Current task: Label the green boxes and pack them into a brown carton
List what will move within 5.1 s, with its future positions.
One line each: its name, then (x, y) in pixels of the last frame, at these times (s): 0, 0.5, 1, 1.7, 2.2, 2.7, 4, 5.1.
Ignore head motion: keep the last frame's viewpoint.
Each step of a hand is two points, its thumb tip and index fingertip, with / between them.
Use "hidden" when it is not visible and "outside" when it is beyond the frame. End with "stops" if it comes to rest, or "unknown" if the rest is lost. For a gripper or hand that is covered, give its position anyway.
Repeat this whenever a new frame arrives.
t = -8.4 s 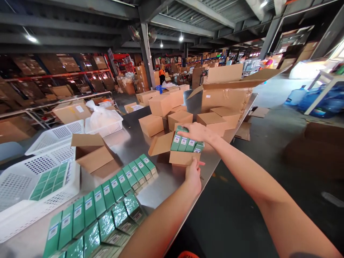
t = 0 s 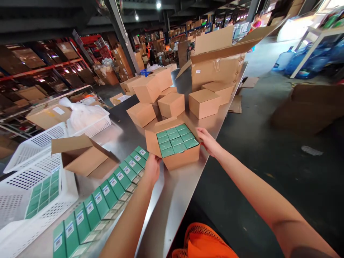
small brown carton: (178, 146) (179, 145) (177, 144) (173, 145) (179, 148) (172, 138) (161, 130) (161, 130)
small brown carton: (204, 103) (204, 103) (204, 103) (204, 103) (204, 103) (200, 105) (201, 125) (202, 125)
left hand: (156, 147)/(159, 146) (167, 149)/(158, 143) (170, 155)/(161, 146) (173, 158)/(173, 154) (177, 165)/(166, 154) (190, 149)/(194, 144) (189, 130)/(180, 124) (189, 130)/(187, 122)
right hand: (194, 135)/(192, 132) (193, 134)/(187, 114) (194, 147)/(188, 141) (189, 158)/(184, 141) (188, 121)/(195, 109) (201, 112)/(209, 101) (202, 126)/(197, 115) (195, 131)/(201, 125)

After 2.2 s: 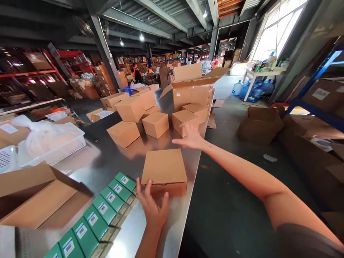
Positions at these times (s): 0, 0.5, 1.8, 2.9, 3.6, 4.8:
small brown carton: (166, 172) (158, 161) (146, 153) stops
small brown carton: (185, 121) (182, 125) (185, 146) stops
left hand: (164, 193)/(152, 182) (176, 171)/(180, 166) (174, 150)/(166, 144) (174, 150)/(172, 143) (175, 150)/(163, 137) (177, 151)/(168, 145)
right hand: (173, 142)/(179, 130) (183, 131)/(189, 121) (187, 147)/(181, 135) (180, 152)/(185, 145) (176, 130)/(179, 123) (191, 160)/(192, 137)

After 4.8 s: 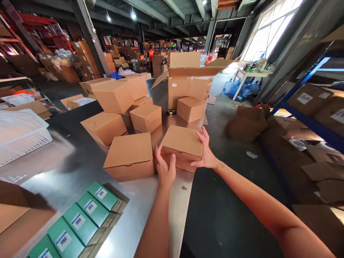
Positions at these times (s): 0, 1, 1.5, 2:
small brown carton: (131, 156) (131, 156) (134, 154) (185, 121)
small brown carton: (182, 147) (190, 89) (187, 90) (187, 90)
left hand: (172, 153)/(161, 145) (182, 160)/(170, 149) (192, 176)/(192, 167) (191, 177)/(192, 173)
right hand: (189, 165)/(193, 137) (182, 94)/(191, 84) (154, 168)/(147, 143) (187, 124)/(193, 114)

